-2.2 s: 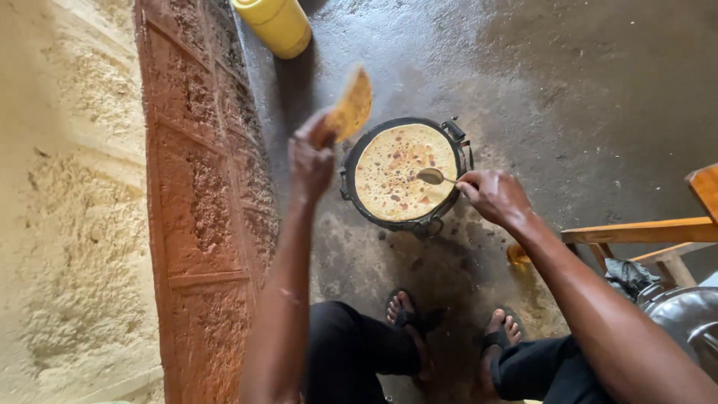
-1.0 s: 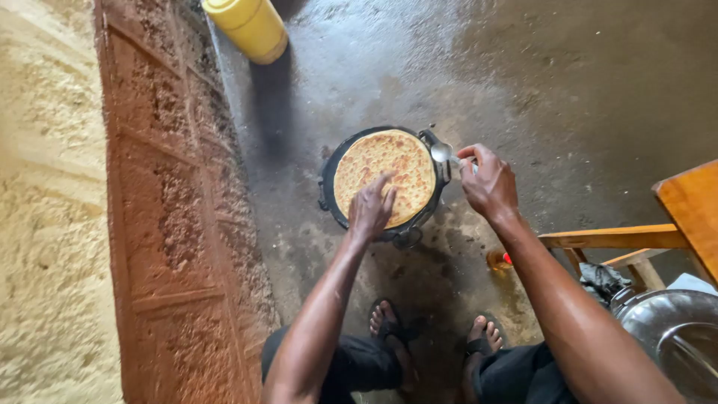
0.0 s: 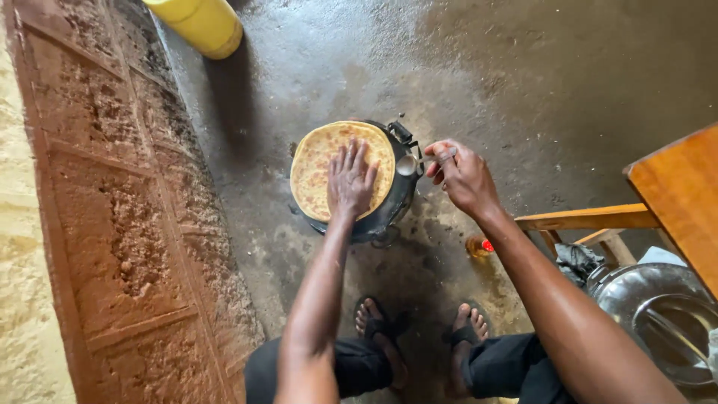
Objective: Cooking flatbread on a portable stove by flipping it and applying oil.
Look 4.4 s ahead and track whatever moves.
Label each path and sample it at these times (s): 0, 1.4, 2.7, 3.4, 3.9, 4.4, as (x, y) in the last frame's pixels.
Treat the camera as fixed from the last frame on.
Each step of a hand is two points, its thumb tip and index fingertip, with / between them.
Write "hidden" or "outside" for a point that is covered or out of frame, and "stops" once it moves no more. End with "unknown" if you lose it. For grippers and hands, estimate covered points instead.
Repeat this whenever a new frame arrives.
metal spoon: (415, 164) hidden (495, 156) (497, 152) (499, 149) (496, 166)
oil bottle with red cap: (478, 247) (478, 248) (417, 184) (418, 142) (429, 120) (424, 132)
stack of browned flatbreads: (342, 172) (329, 196) (334, 186) (350, 182) (343, 165) (351, 185)
single browned flatbread: hidden (403, 177) (240, 246) hidden hidden hidden
left hand: (379, 166)/(366, 144) (334, 171)/(334, 168) (349, 170)/(348, 163) (389, 178)/(387, 147) (379, 164)/(362, 140) (381, 172)/(367, 150)
right hand: (439, 145)/(427, 153) (465, 255)/(480, 234) (431, 201)/(437, 178) (400, 168)/(423, 136) (414, 154)/(439, 125) (409, 152)/(435, 129)

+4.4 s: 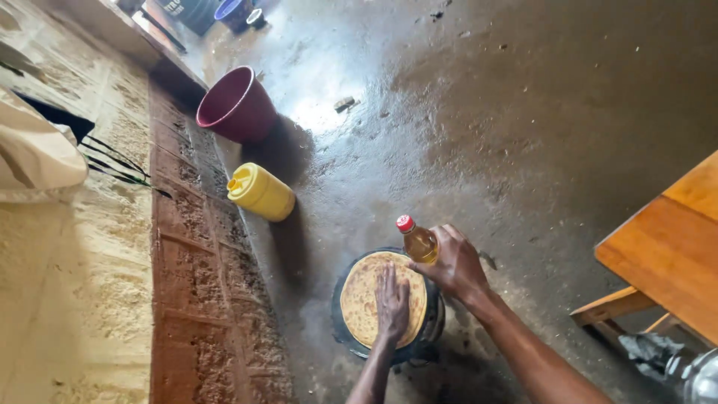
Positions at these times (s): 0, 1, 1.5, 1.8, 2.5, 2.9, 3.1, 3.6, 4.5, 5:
metal spoon: (488, 259) (501, 253) (504, 249) (503, 252) (497, 252) (494, 252) (490, 258) (490, 256) hidden hidden
oil bottle with red cap: (420, 244) (435, 230) (438, 223) (438, 224) (432, 228) (425, 232) (421, 235) (421, 235) (430, 230) (430, 229)
stack of browned flatbreads: (383, 300) (377, 297) (382, 289) (383, 289) (376, 288) (377, 278) (378, 282) (375, 281) (382, 295) (376, 297)
left hand: (406, 282)/(391, 265) (395, 268)/(378, 260) (411, 280)/(398, 258) (406, 283)/(393, 260) (410, 288)/(397, 264) (406, 281)/(394, 255) (397, 274)/(383, 256) (398, 279)/(393, 260) (421, 284)/(406, 259) (401, 270)/(383, 256)
right hand: (409, 263)/(426, 239) (422, 253)/(442, 227) (423, 250)/(445, 227) (424, 250)/(446, 227) (419, 255)/(439, 230) (415, 253)/(436, 236) (416, 257)/(434, 239) (414, 256)/(434, 236) (417, 256)/(436, 231) (415, 252)/(438, 230)

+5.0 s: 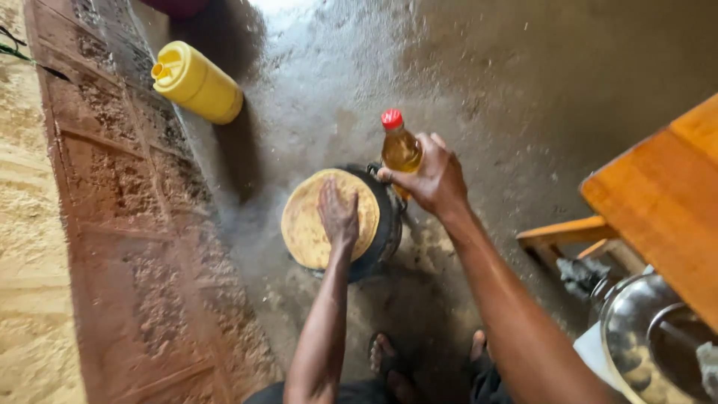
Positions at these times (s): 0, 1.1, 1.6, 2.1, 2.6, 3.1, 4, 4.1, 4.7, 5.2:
metal spoon: hidden hidden hidden hidden (507, 197) (400, 198) (384, 184) (384, 191) (361, 194) (386, 192)
oil bottle with red cap: (401, 150) (411, 151) (412, 152) (408, 160) (440, 225) (448, 271) (441, 271) stops
stack of browned flatbreads: (330, 219) (331, 216) (330, 219) (327, 225) (341, 215) (341, 215) (328, 204) (336, 214) (303, 230) (341, 212)
left hand: (359, 192)/(340, 176) (361, 195)/(352, 172) (371, 222)/(360, 193) (346, 201)/(329, 192) (431, 210)/(428, 201) (457, 270)/(447, 253) (357, 192)/(344, 179) (345, 188)/(330, 182) (248, 218)/(288, 206) (316, 194)/(323, 184)
right hand: (380, 177)/(408, 153) (392, 177)/(420, 153) (391, 181)/(421, 157) (391, 189)/(416, 166) (424, 181)/(428, 173) (411, 157)/(404, 183) (394, 169)/(389, 181) (400, 170)/(391, 182) (379, 181)/(368, 189) (402, 177)/(388, 187)

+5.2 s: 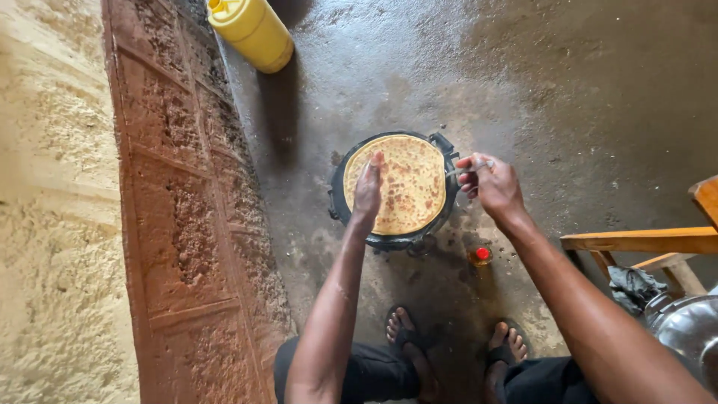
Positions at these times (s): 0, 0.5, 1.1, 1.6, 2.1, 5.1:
metal spoon: (453, 172) (379, 206) hidden hidden hidden hidden
stack of browned flatbreads: (395, 185) (383, 183) outside outside outside outside
left hand: (375, 162)/(380, 153) (376, 173)/(382, 162) outside outside outside outside
right hand: (475, 158)/(456, 166) (372, 244)/(366, 236) outside outside outside unknown

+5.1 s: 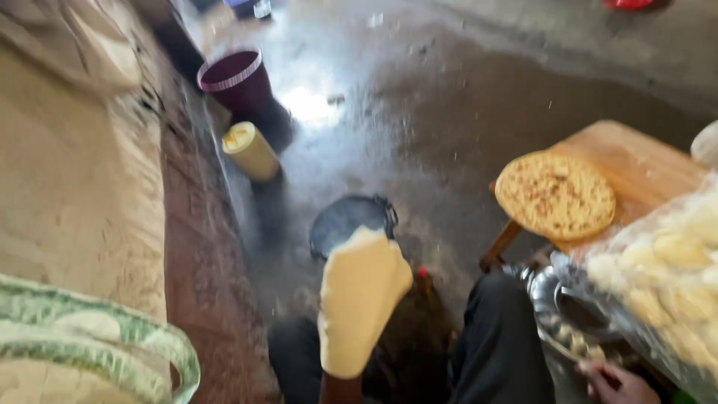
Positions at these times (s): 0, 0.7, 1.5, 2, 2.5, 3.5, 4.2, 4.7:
metal spoon: hidden hidden (427, 192) (416, 185) (411, 186) (410, 185) (545, 197) (681, 209)
round sheet of rolled dough: (359, 297) (354, 256) (353, 235) (351, 229) (353, 232) (349, 229) stops
left hand: (356, 250)/(354, 231) (352, 250)/(380, 256) (337, 217)/(345, 222) (361, 222)/(347, 216) (372, 225)/(355, 211) (379, 237)/(369, 217) (425, 207)/(424, 193) (499, 201)/(493, 187)

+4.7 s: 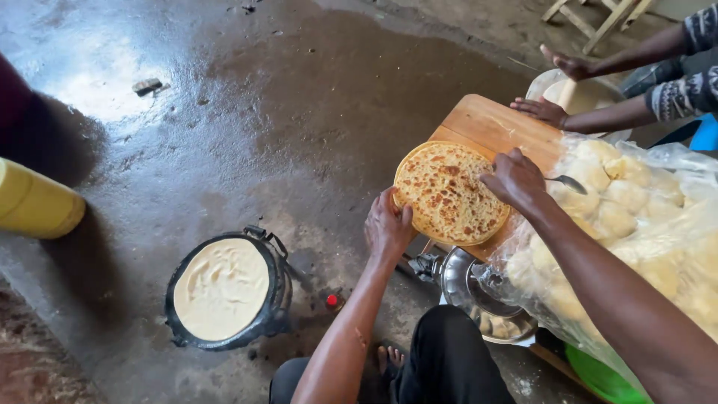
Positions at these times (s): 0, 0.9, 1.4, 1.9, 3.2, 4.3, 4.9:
metal spoon: (563, 181) (565, 196) (567, 199) hidden (310, 238) (263, 228) (271, 235)
stack of browned flatbreads: (452, 193) (451, 195) (450, 196) (460, 190) (244, 275) (234, 282) (238, 282)
left hand: (408, 208)/(396, 192) (403, 194)/(393, 173) (400, 207)/(396, 213) (416, 195)/(412, 194) (195, 293)/(188, 291) (251, 262)/(233, 255) (216, 278)/(219, 277)
right hand: (480, 180)/(494, 169) (488, 187)/(498, 181) (482, 192)/(502, 183) (478, 175)/(497, 177) (251, 252)/(263, 250) (267, 207)/(270, 227) (288, 219)/(278, 230)

